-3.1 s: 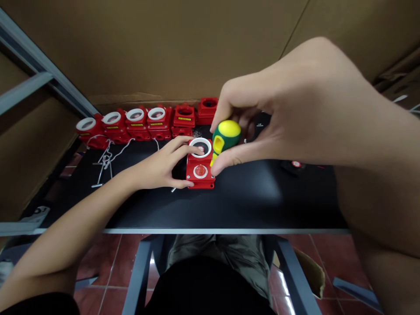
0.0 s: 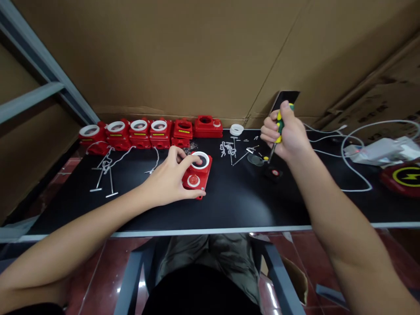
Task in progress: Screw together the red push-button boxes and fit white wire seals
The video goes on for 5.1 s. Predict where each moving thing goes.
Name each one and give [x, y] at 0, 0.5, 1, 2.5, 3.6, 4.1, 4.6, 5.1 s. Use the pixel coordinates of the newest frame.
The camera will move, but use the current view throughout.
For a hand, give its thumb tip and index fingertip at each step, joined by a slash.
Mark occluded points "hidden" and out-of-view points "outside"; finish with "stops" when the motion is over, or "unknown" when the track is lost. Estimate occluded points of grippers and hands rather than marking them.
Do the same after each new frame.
red push-button box with white ring: [197, 173] [196, 167] [201, 178] [203, 180] [203, 178] [202, 175] stops
green and yellow screwdriver: [278, 133] [263, 136] [254, 139] [240, 161] [233, 179] [243, 155] [252, 146] [249, 151]
small silver screw: hidden hidden hidden [225, 171] [220, 183] [218, 179] stops
left hand: [205, 195]/[200, 164] [193, 182]/[196, 163] [199, 188]/[201, 175] [200, 191]/[203, 180] [203, 190]/[204, 178] [201, 185]/[203, 174] [200, 185]/[206, 173] [200, 185]/[206, 172]
right hand: [281, 96]/[275, 124] [257, 140]/[256, 140] [247, 143]/[249, 143] [229, 172]/[228, 169] [228, 183]/[221, 184] [225, 163]/[225, 162] [262, 133]/[248, 144] [250, 146]/[241, 151]

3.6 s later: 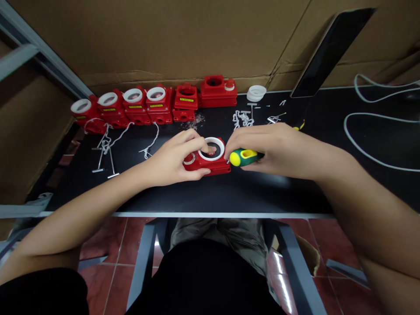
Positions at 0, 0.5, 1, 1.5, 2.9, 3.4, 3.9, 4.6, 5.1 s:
red push-button box with white ring: [208, 157] [206, 154] [206, 153] [206, 152] [203, 150] stops
green and yellow screwdriver: [245, 157] [262, 123] [280, 106] [274, 114] [249, 110] [243, 111] [234, 107] [233, 102] [232, 103]
small silver screw: [228, 162] [226, 158] [226, 158] [226, 158] [225, 153] [224, 153] [223, 152] [221, 153] [220, 153]
left hand: [208, 170]/[209, 156] [205, 165]/[207, 151] [204, 165]/[212, 150] [204, 165]/[211, 149] [200, 163]/[208, 145] [200, 162]/[209, 144] [201, 159]/[207, 142] [200, 161]/[206, 143] [200, 165]/[206, 143]
right hand: [238, 163]/[229, 163] [235, 136]/[235, 134] [304, 75]/[271, 104] [278, 102]/[260, 117] [217, 115]/[261, 78] [203, 133]/[239, 99] [244, 108]/[225, 82] [237, 97]/[220, 91] [231, 102]/[211, 80]

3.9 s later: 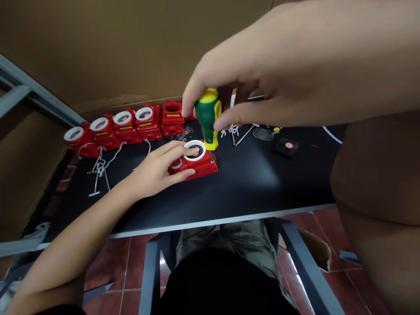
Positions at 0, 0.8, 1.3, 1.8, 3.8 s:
right hand: [219, 123]/[195, 107] [213, 113]/[196, 111] [208, 119]/[189, 102] [215, 119]/[215, 113] [200, 134]/[222, 114]

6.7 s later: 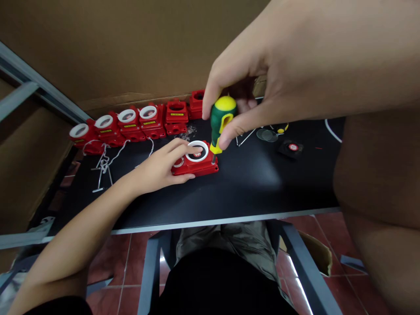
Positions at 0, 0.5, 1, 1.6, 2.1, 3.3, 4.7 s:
red push-button box with white ring: [195, 159] [195, 159] [195, 159] [195, 159] [196, 159] [189, 160] [186, 157]
green and yellow screwdriver: [220, 128] [224, 130] [225, 127] [219, 126] [220, 129] [251, 73] [219, 165]
small silver screw: [213, 163] [213, 163] [213, 163] [213, 163] [214, 164] [204, 166] hidden
left hand: [194, 176]/[200, 153] [193, 175]/[199, 152] [194, 175]/[200, 153] [193, 174]/[199, 153] [194, 174]/[199, 154] [185, 172]/[191, 156] [189, 174]/[188, 152]
right hand: [213, 137]/[220, 110] [190, 125]/[228, 109] [206, 139]/[211, 116] [189, 128]/[219, 109] [215, 129]/[207, 125] [240, 72]/[245, 58] [272, 99]/[265, 108]

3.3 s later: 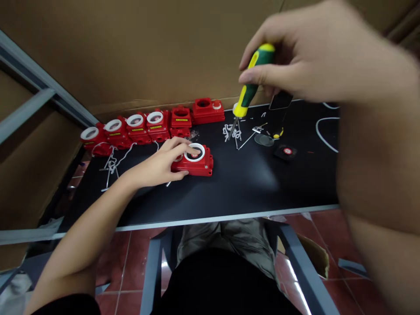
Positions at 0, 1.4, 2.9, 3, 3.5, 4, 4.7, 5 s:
green and yellow screwdriver: [250, 89] [221, 166] stops
small silver screw: hidden [264, 114] [216, 153] [215, 157] [209, 161] stops
left hand: [189, 172]/[195, 157] [194, 174]/[192, 153] [192, 175]/[200, 154] [192, 174]/[201, 154] [193, 174]/[200, 156] [195, 176]/[199, 158] [200, 170]/[200, 145] [202, 162]/[205, 148]
right hand: [240, 85]/[244, 74] [268, 107]/[262, 115] [220, 155]/[217, 157] [217, 156]/[216, 159] [213, 161]/[212, 163] [213, 163]/[212, 165] stops

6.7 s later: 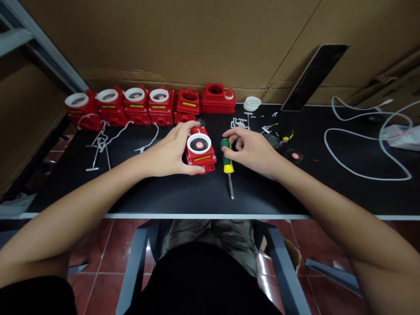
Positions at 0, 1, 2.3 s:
green and yellow screwdriver: [228, 163] [241, 85] [224, 111]
left hand: [204, 174]/[200, 124] [201, 169]/[198, 134] [200, 177]/[202, 136]
right hand: [221, 151]/[221, 141] [245, 82]/[235, 66] [233, 103]/[208, 95]

